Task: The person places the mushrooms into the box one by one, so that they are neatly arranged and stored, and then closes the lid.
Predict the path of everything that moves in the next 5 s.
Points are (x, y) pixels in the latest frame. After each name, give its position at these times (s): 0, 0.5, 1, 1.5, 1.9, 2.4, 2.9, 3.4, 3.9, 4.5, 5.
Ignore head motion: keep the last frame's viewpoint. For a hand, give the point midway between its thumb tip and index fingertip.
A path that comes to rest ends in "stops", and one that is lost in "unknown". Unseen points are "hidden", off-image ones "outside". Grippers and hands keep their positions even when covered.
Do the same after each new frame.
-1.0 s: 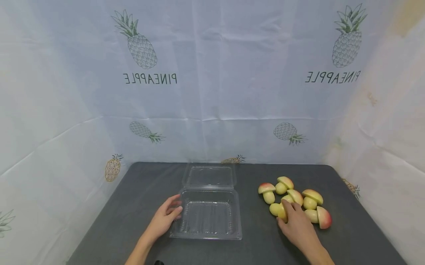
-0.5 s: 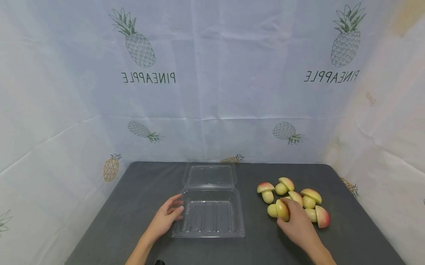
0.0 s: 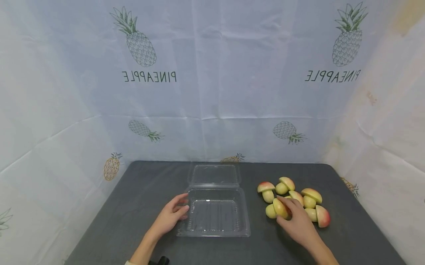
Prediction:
clear plastic clamshell box: (214, 204) (217, 205) (222, 205) (223, 204) stops
yellow toy mushroom with reddish cap: (277, 210) (275, 208) (272, 204) (265, 199) (259, 199) (246, 196) (233, 196) (223, 197) (214, 200) (210, 203) (209, 203)
left hand: (187, 203) (191, 204) (195, 204) (197, 203) (200, 202) (199, 202) (200, 202) stops
right hand: (279, 208) (278, 207) (275, 201) (268, 197) (261, 196) (247, 192) (233, 193) (222, 193) (212, 195) (207, 200) (207, 200)

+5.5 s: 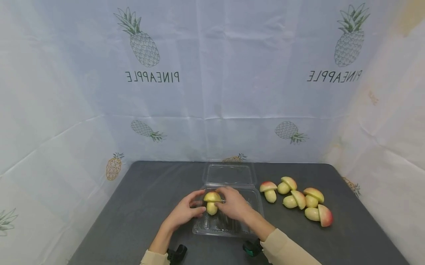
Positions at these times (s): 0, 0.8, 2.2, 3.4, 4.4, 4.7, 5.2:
yellow toy mushroom with reddish cap: (269, 191) (269, 191) (269, 191) (268, 193) (267, 187) (265, 187) (256, 192)
right hand: (215, 201) (230, 205) (269, 186) (266, 187) (265, 180) (264, 180) (256, 187)

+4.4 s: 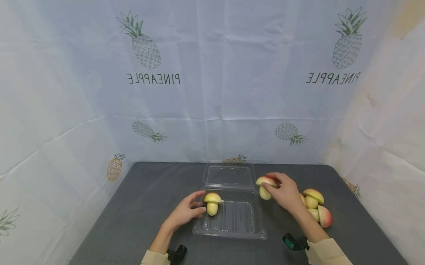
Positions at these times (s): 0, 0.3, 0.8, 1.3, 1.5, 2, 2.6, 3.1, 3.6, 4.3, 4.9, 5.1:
yellow toy mushroom with reddish cap: (266, 187) (264, 187) (256, 193) (247, 193) (244, 193) (232, 198) (228, 202) stops
right hand: (265, 181) (263, 181) (255, 187) (247, 188) (244, 189) (231, 194) (228, 199) (227, 199) (233, 199) (248, 202) (268, 203) (276, 202)

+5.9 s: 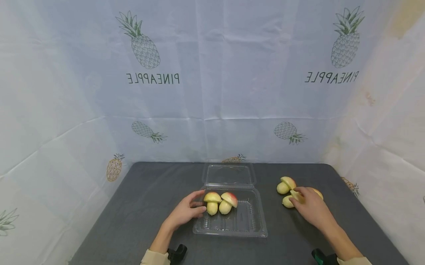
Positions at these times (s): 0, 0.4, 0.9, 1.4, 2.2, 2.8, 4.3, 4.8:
yellow toy mushroom with reddish cap: (294, 199) (293, 199) (292, 199) (287, 198) (268, 190) (254, 194) (243, 204) (244, 204)
right hand: (294, 197) (295, 197) (295, 197) (290, 195) (272, 187) (255, 192) (241, 203) (248, 199)

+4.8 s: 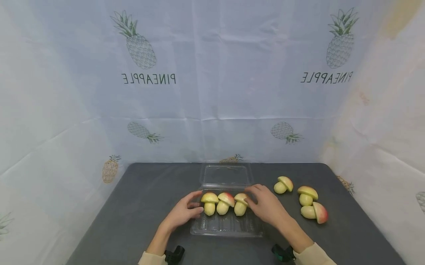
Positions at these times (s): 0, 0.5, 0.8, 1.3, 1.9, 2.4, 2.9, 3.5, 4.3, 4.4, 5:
yellow toy mushroom with reddish cap: (315, 213) (315, 213) (315, 213) (315, 213) (315, 213) (314, 211) (309, 210) (292, 203) (263, 199) (260, 200) (242, 206)
right hand: (245, 199) (257, 204) (269, 207) (290, 210) (314, 212) (317, 209) (312, 207) (293, 200) (263, 198) (259, 199) (240, 205)

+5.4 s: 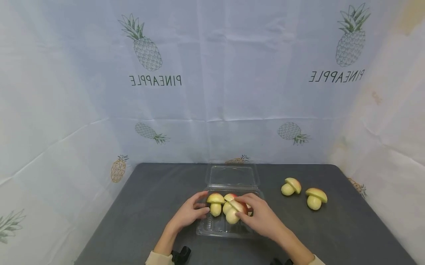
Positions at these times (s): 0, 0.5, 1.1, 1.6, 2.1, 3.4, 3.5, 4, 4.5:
yellow toy mushroom with reddish cap: (236, 212) (227, 216) (219, 220) (216, 220) (214, 222) (215, 221) (217, 222) stops
right hand: (234, 210) (224, 215) (216, 218) (213, 219) (211, 221) (215, 220) (217, 220) (225, 217) (242, 215)

